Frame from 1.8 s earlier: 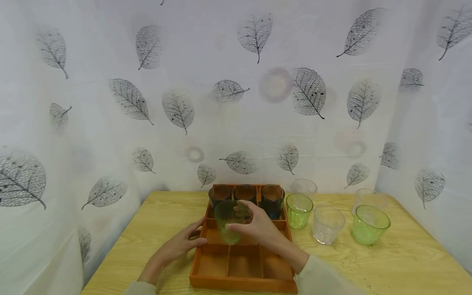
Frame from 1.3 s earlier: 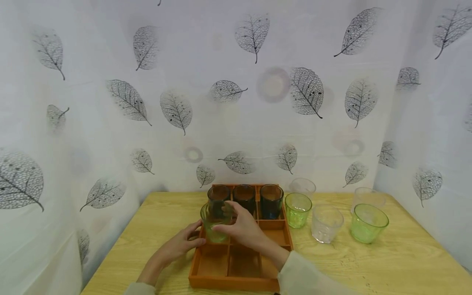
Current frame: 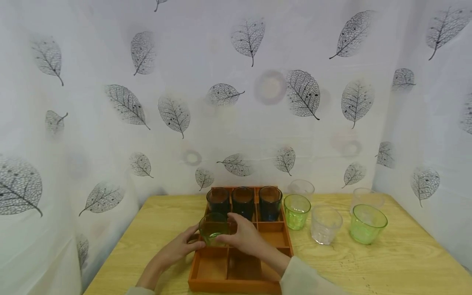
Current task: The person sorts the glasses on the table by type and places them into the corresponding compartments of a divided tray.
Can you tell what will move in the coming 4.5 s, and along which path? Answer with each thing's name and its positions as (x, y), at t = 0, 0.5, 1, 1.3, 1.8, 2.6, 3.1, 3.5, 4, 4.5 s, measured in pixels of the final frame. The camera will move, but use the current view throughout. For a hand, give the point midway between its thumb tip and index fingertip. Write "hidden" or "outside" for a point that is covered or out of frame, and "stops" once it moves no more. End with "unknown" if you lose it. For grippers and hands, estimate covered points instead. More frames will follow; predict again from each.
green glass: (367, 224) (367, 224) (367, 224) (367, 224) (367, 224) (367, 224) (367, 224) (367, 224) (366, 224) (376, 231)
right hand: (222, 225) (243, 220) (269, 218) (289, 215) (326, 213) (385, 209) (390, 213) (381, 217) (375, 216) (382, 223)

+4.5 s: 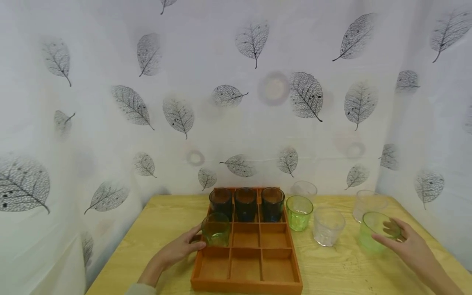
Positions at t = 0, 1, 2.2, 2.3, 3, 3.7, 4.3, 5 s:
green glass: (379, 233) (348, 249) (269, 229) (264, 227) (247, 225) (246, 229) stops
right hand: (385, 225) (351, 241) (270, 219) (264, 217) (247, 216) (254, 222) (274, 218) (307, 208)

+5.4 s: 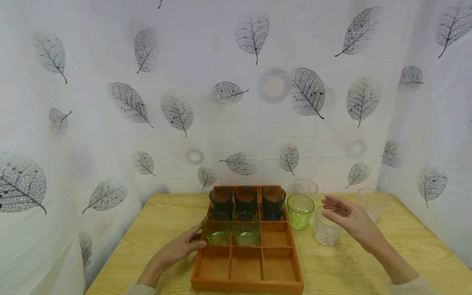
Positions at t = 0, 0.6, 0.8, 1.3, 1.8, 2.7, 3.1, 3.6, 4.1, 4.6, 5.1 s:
green glass: (300, 211) (300, 211) (300, 211) (300, 211) (300, 212) (302, 210) (305, 202) (312, 216) (313, 232) (294, 230) (280, 223)
right hand: (324, 204) (327, 200) (323, 198) (309, 201) (302, 205) (302, 203) (306, 194) (313, 208) (313, 222) (294, 221) (281, 215)

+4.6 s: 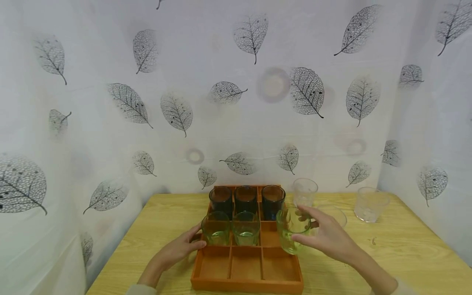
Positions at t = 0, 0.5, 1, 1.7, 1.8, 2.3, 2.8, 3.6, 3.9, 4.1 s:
green glass: (293, 229) (279, 223) (276, 225) stops
right hand: (293, 220) (281, 214) (278, 218) (287, 216) (291, 215) (313, 211) (336, 210) (340, 217) (337, 218) (333, 218)

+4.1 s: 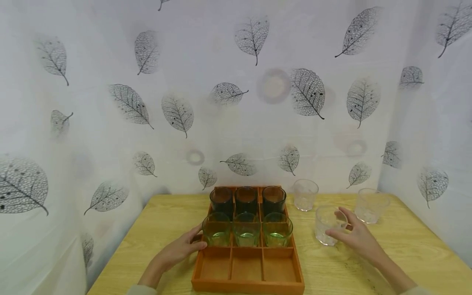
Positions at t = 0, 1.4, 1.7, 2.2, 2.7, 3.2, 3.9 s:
clear glass: (330, 225) (336, 237) (330, 242) (311, 250) (282, 253) (253, 251) (218, 250)
right hand: (334, 219) (336, 227) (330, 233) (310, 242) (281, 245) (252, 243) (218, 242)

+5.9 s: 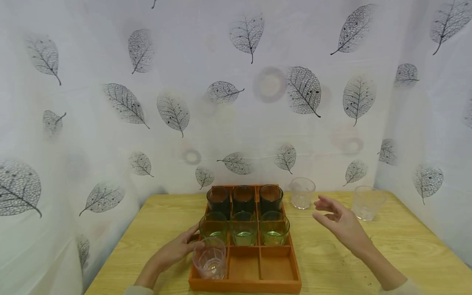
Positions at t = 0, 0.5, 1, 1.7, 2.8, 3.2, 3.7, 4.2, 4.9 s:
clear glass: (368, 203) (368, 203) (368, 203) (368, 203) (365, 203) (366, 206) (364, 209) (355, 220) (338, 241)
right hand: (316, 205) (351, 203) (384, 205) (389, 203) (372, 196) (372, 198) (367, 202) (359, 211) (340, 234)

